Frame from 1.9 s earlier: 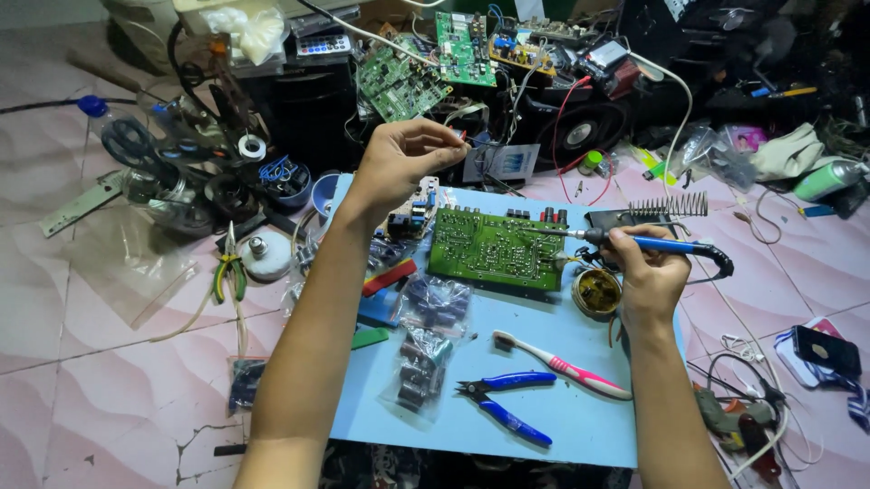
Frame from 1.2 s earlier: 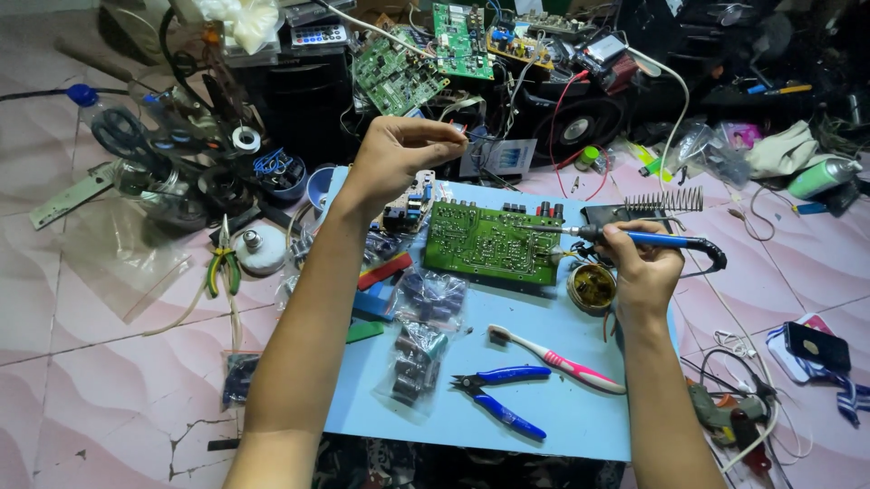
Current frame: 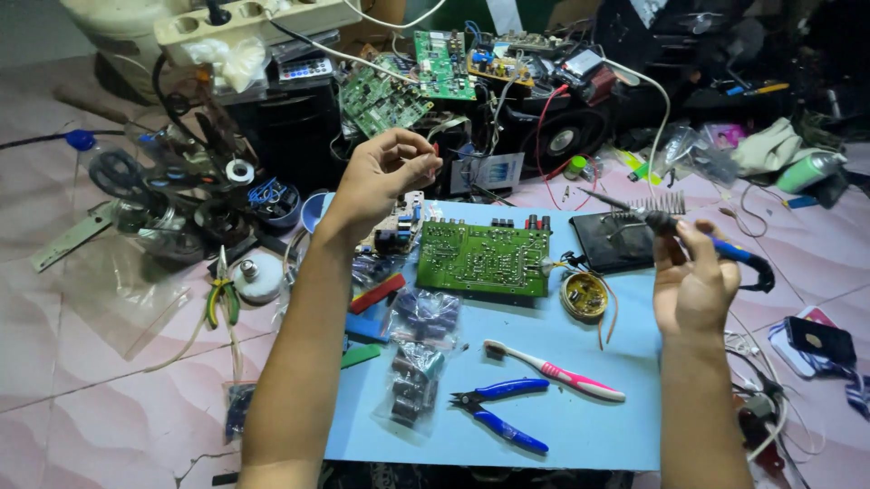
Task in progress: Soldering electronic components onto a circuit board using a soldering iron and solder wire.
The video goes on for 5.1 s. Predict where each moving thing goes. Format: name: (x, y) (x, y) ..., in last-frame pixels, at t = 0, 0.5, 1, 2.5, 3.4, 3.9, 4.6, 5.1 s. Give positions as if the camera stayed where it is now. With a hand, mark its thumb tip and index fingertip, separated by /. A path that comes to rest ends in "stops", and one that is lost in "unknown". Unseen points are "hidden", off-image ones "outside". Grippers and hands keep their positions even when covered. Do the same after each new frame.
blue soldering iron: (673, 227) (825, 226) (711, 205) (693, 203) stops
red spool of solder wire: (432, 151) (449, 165) hidden (513, 210) (502, 233) (530, 221) (511, 210) (501, 220)
left hand: (438, 163)/(433, 155) (455, 176)/(452, 168) (450, 178)/(450, 170) (505, 212)/(506, 201) (501, 198)/(497, 185) (515, 216)/(516, 195) (508, 199)/(506, 198) (501, 184)/(496, 188)
right hand: (684, 227)/(704, 229) (840, 214)/outside (721, 196)/(761, 193) (494, 221)/(507, 191) (483, 243)/(497, 211) (503, 225)/(523, 199) (493, 218)/(504, 189) (477, 230)/(495, 206)

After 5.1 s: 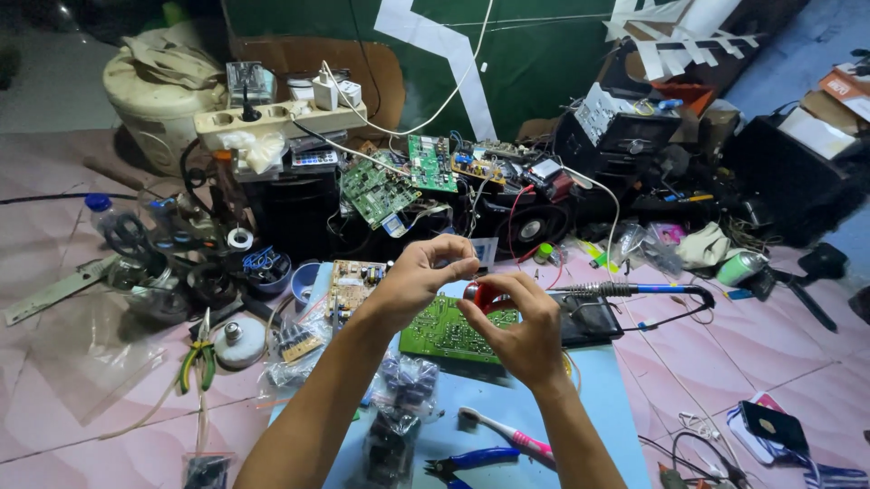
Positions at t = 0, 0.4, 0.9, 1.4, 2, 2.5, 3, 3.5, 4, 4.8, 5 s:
red spool of solder wire: (480, 295) (479, 301) (497, 278) (491, 283) (475, 310) (466, 324) (483, 307) (489, 296) (472, 294) (499, 291) (513, 286)
left hand: (480, 266)/(476, 269) (478, 253)/(477, 255) (501, 271)/(497, 252) (495, 274)/(494, 265) (490, 282)/(486, 270) (476, 265)/(467, 249) (492, 285)/(489, 266) (484, 291)/(483, 285) (486, 276)/(483, 273) (501, 274)/(506, 270) (508, 278)/(517, 272)
right hand: (460, 303)/(476, 283) (464, 303)/(475, 284) (490, 276)/(495, 261) (476, 294)/(485, 270) (458, 318)/(474, 302) (449, 330)/(456, 320) (477, 299)/(474, 287) (478, 298)/(480, 274) (460, 302)/(471, 276) (480, 294)/(510, 278) (494, 290)/(526, 284)

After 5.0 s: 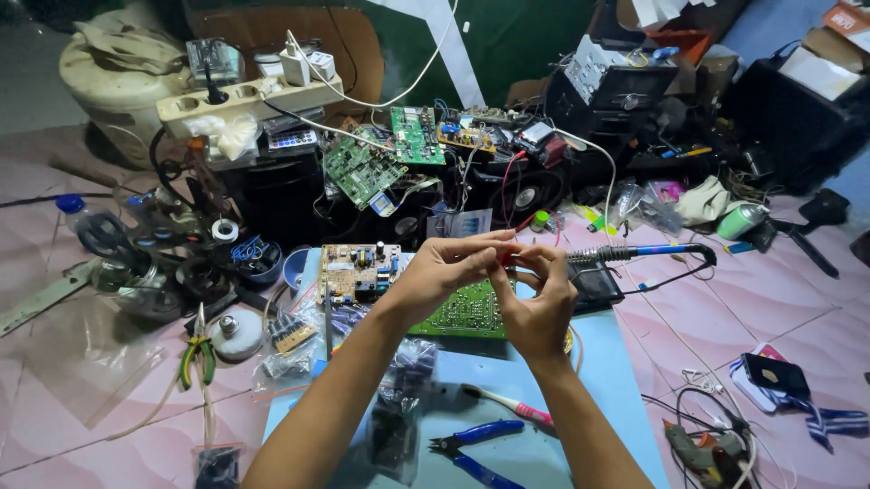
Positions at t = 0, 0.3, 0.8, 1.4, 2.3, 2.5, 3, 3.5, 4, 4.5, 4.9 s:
blue soldering iron: (635, 251) (635, 251) (635, 251) (635, 251) (755, 260) (658, 240) (586, 207) (578, 208) stops
red spool of solder wire: (506, 258) (495, 264) (491, 261) (419, 246) hidden hidden hidden (394, 243) stops
left hand: (500, 251)/(509, 243) (495, 242)/(499, 249) (484, 236)/(489, 245) (436, 217)/(437, 225) (423, 250)/(421, 255) (422, 259)/(421, 268) (421, 246)/(429, 248) (424, 248)/(432, 249) stops
right hand: (486, 263)/(519, 255) (479, 284)/(512, 262) (485, 282)/(508, 244) (647, 276)/(663, 278) (812, 276)/(800, 281) (683, 236)/(703, 238) (609, 186)/(613, 196) (600, 188)/(607, 197) (601, 190)/(606, 200) (596, 191)/(602, 200) (593, 191)/(598, 201)

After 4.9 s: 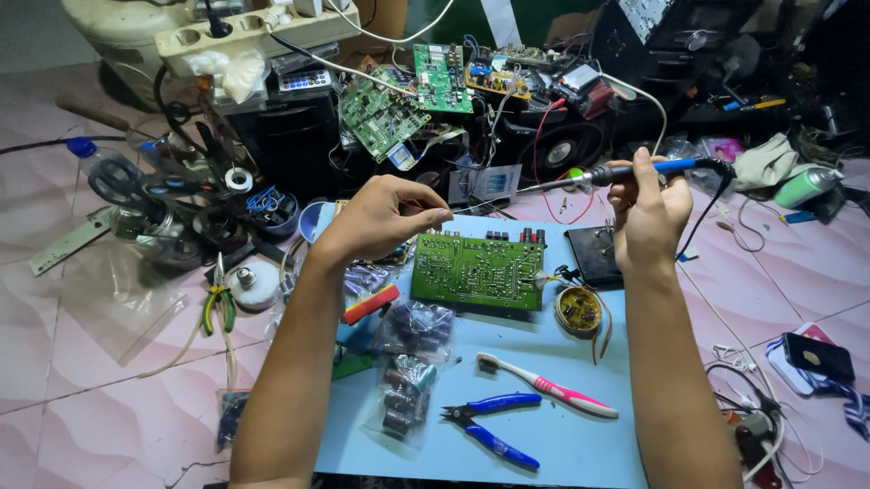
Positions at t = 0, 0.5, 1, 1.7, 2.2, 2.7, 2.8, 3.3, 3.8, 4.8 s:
blue soldering iron: (620, 173) (619, 174) (619, 174) (616, 175) (613, 177) (609, 178) (609, 178) (605, 179) stops
right hand: (643, 149)/(648, 162) (640, 149)/(645, 162) (640, 150)/(647, 161) (637, 151)/(645, 162) (633, 152)/(643, 162) (629, 153)/(637, 164) (628, 154)/(636, 164) (625, 155)/(634, 164) stops

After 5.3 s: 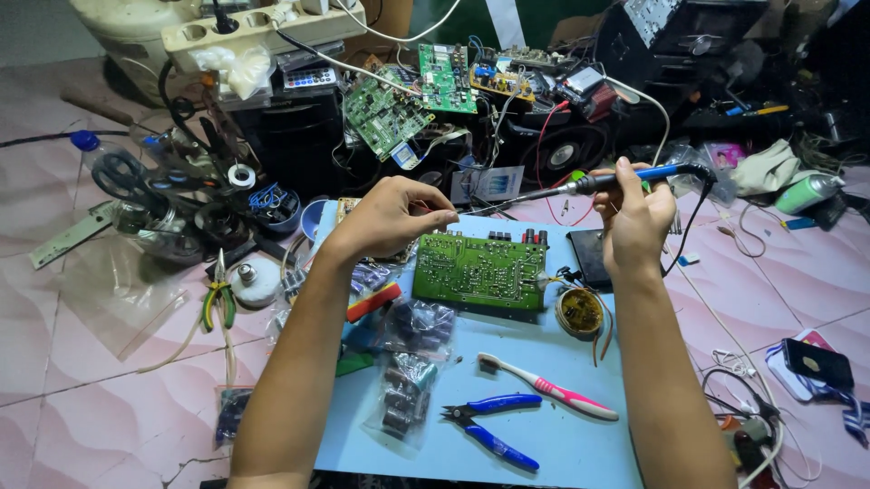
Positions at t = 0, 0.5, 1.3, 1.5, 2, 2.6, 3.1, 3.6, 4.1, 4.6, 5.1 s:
blue soldering iron: (604, 181) (603, 181) (603, 182) (601, 183) (598, 182) (595, 184) (593, 183) (598, 188) (609, 240) stops
right hand: (622, 159)/(631, 168) (623, 158)/(632, 167) (621, 159)/(629, 169) (618, 160)/(628, 169) (616, 160)/(625, 168) (613, 162)/(623, 170) (612, 162)/(621, 170) (617, 166)/(626, 174) (628, 222)/(638, 229) (627, 229)/(638, 235) (625, 229)/(637, 237)

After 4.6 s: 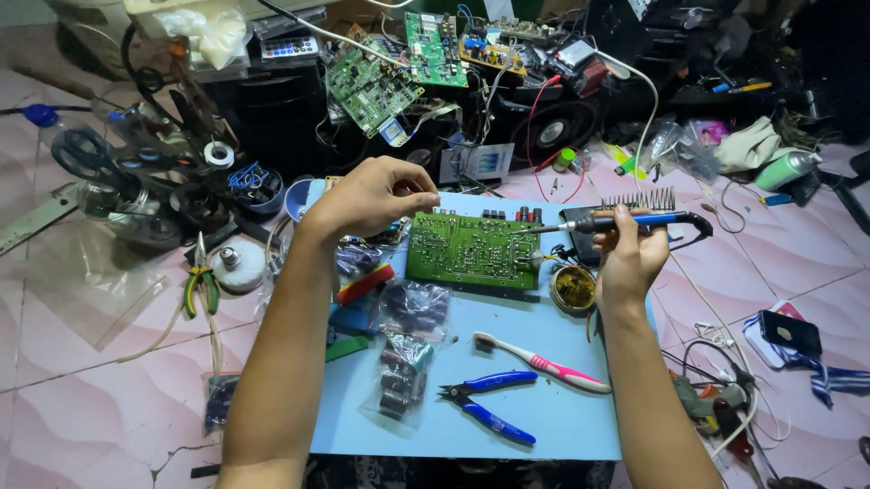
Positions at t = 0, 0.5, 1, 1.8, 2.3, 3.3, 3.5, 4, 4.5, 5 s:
left hand: (431, 198)/(438, 199) (433, 200)/(439, 201) (436, 201)/(438, 200) (431, 200)/(438, 200) (432, 202)/(438, 202) (431, 202)/(438, 204) (433, 202)/(438, 203) (438, 205)/(444, 206) (453, 210)/(456, 215) (460, 217)/(463, 217)

